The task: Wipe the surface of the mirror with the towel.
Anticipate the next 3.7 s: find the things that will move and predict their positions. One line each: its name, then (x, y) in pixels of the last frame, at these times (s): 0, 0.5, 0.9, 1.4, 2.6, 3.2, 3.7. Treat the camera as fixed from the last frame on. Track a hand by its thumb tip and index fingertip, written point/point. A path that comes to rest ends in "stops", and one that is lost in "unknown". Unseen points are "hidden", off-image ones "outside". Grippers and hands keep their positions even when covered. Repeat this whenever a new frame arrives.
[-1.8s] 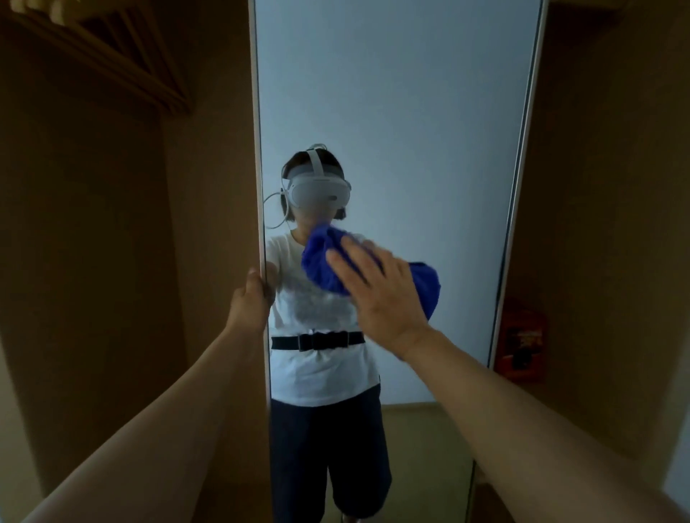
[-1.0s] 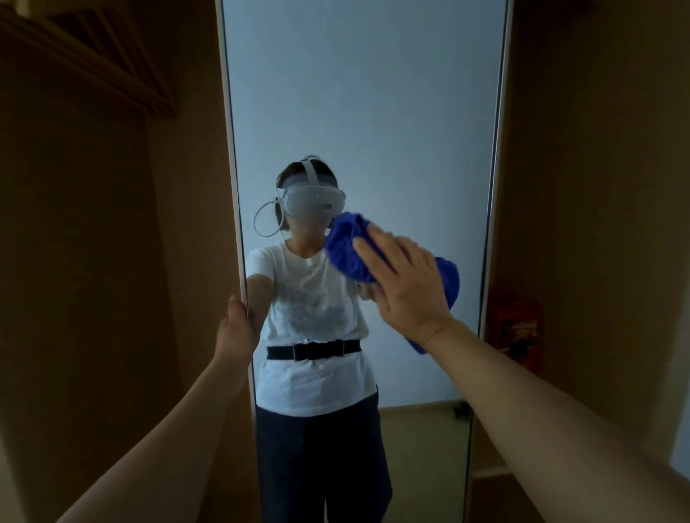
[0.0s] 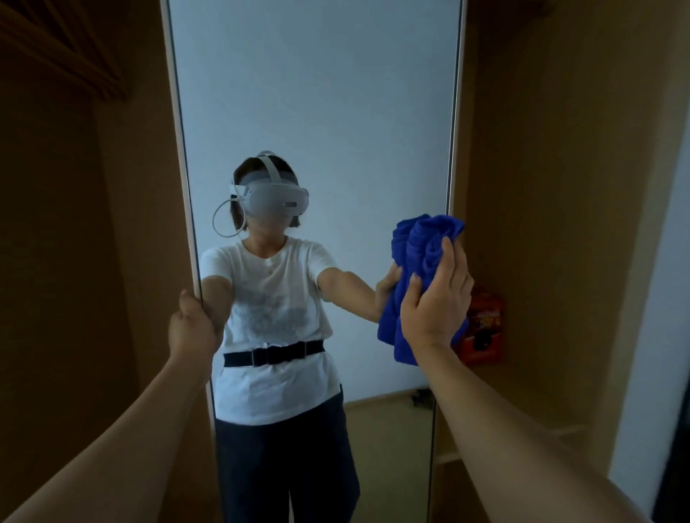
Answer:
blue towel: (431, 283) (406, 333) (360, 292) (323, 370) (313, 412) (413, 370) (419, 411)
left hand: (182, 294)/(202, 305) (183, 294)/(202, 309) (191, 327)/(212, 342) (189, 329)/(209, 344) (187, 342)/(209, 359) (186, 349)/(202, 354) (185, 353)/(204, 355)
right hand: (414, 274)/(440, 241) (384, 330)/(409, 292) (338, 301)/(345, 251) (312, 396)/(288, 354) (309, 424)/(273, 408) (398, 365)/(419, 333) (409, 406)/(437, 383)

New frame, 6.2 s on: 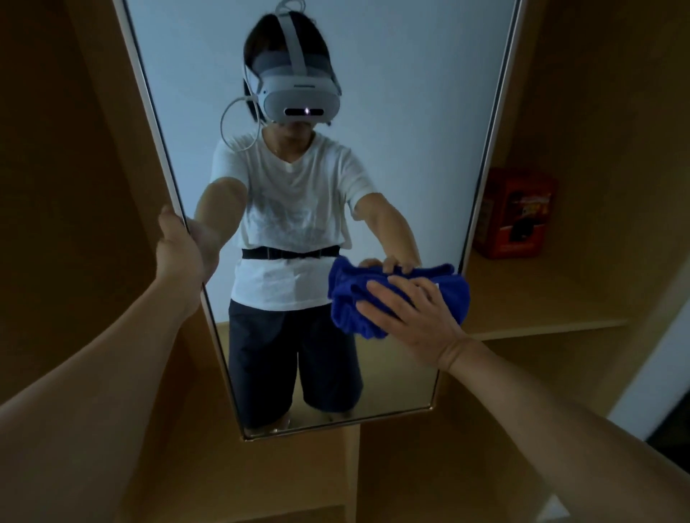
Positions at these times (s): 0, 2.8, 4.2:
blue towel: (397, 300) (463, 422) (460, 479)
left hand: (166, 209)/(196, 230) (158, 254)/(180, 262) (146, 322)/(174, 317)
right hand: (388, 316)/(360, 297) (464, 400)/(473, 384) (483, 471)/(474, 457)

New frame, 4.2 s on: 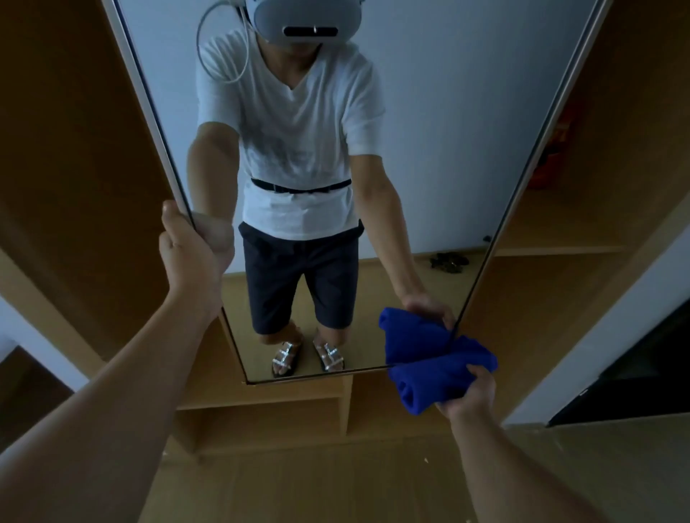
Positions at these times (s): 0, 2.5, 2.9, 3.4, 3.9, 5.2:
blue towel: (442, 372) (439, 385) (513, 252) (625, 41) outside hidden
left hand: (169, 206)/(192, 209) (177, 214)/(198, 229) (182, 201)/(209, 204) outside outside unknown
right hand: (463, 365)/(457, 358) (440, 368)/(450, 370) (541, 210)/(508, 213) outside outside unknown

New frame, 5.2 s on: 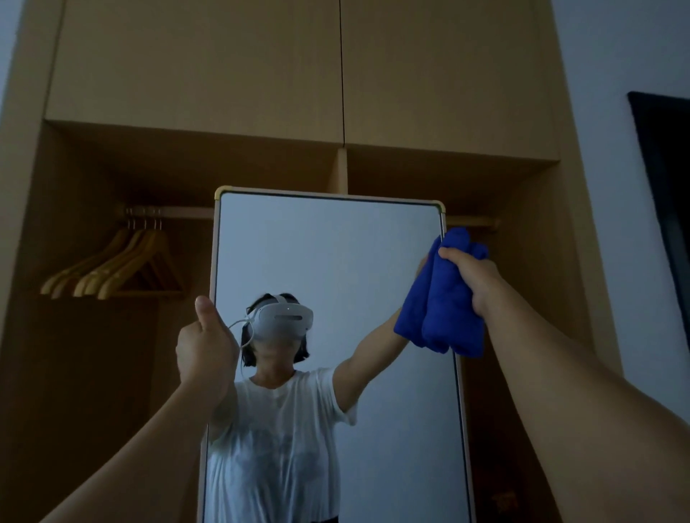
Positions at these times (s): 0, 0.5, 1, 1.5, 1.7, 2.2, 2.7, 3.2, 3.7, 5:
blue towel: (451, 293) (431, 241) (361, 220) (332, 214) (277, 212) (267, 212) (249, 221) (248, 346) (250, 453) outside
left hand: (193, 298)/(223, 331) (202, 300)/(221, 329) (196, 296)/(225, 332) (200, 296)/(225, 339) (201, 295)/(225, 339) (203, 296)/(221, 340) (205, 294)/(224, 335) (200, 436)/(225, 472) (201, 509)/(215, 516) outside/(169, 517)
right hand: (433, 248)/(453, 262) (432, 195)/(462, 187) (333, 182)/(352, 163) (304, 177)/(305, 167) (245, 169)/(249, 143) (214, 175)/(239, 163) (200, 245)/(179, 207) (198, 382)/(181, 351) (180, 500)/(171, 454) (430, 498)/(438, 491)

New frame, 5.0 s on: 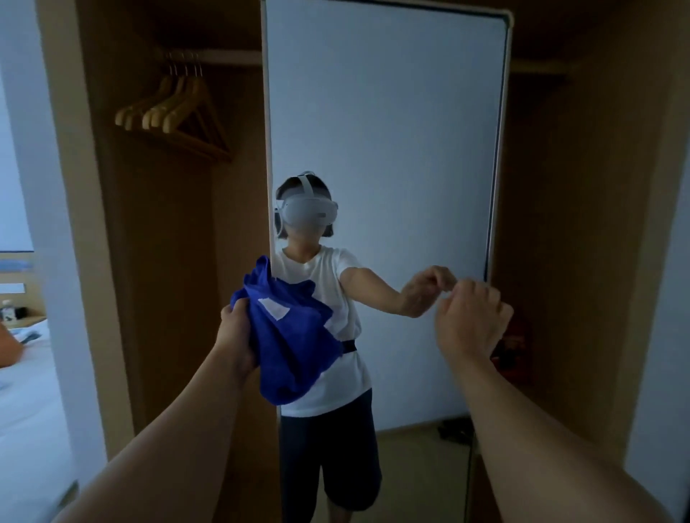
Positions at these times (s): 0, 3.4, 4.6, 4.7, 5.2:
blue towel: (286, 332) outside (320, 388) (333, 376) (374, 217)
left hand: (250, 298)/(250, 298) outside/(283, 517) (313, 346)/(313, 327) (327, 314)/(332, 302) (241, 227)/(251, 234)
right hand: (453, 299)/(461, 296) (493, 436)/(476, 444) (332, 319)/(306, 340) (318, 327)/(305, 323) (357, 213)/(376, 171)

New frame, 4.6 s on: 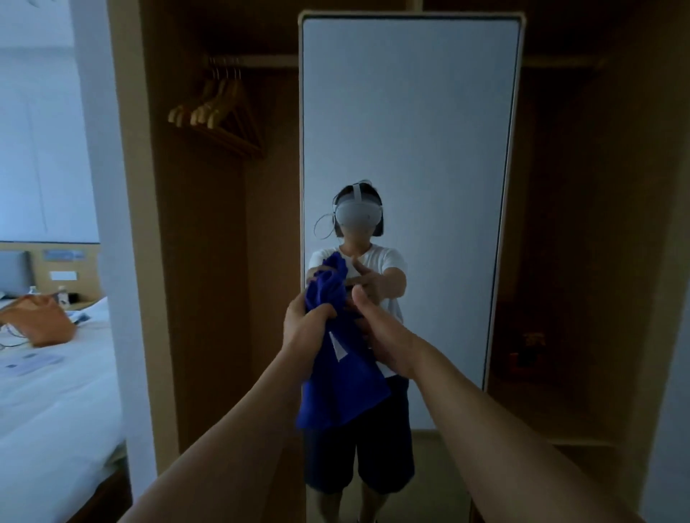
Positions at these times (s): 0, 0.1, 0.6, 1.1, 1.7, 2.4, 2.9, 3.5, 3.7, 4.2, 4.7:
blue towel: (337, 350) (349, 339) (391, 200) (372, 197) (375, 209) (369, 206) (358, 149) (362, 111) (356, 90) (410, 78) (472, 105)
left hand: (332, 313)/(332, 297) (345, 284)/(350, 275) (272, 208)/(280, 217) (297, 200)/(311, 226) (301, 201)/(320, 225) (302, 202)/(323, 222) (304, 204)/(315, 226) (303, 205)/(320, 228) (306, 205)/(319, 230) (301, 204)/(314, 224) (303, 203)/(316, 223)
right hand: (350, 289)/(326, 308) (337, 292)/(326, 293) (375, 196)/(393, 158) (362, 213)/(352, 175) (366, 221)/(354, 188) (355, 217)/(345, 185) (344, 153)/(333, 121) (347, 116)/(337, 79) (342, 98)/(332, 56) (396, 79)/(391, 37) (459, 100)/(483, 60)

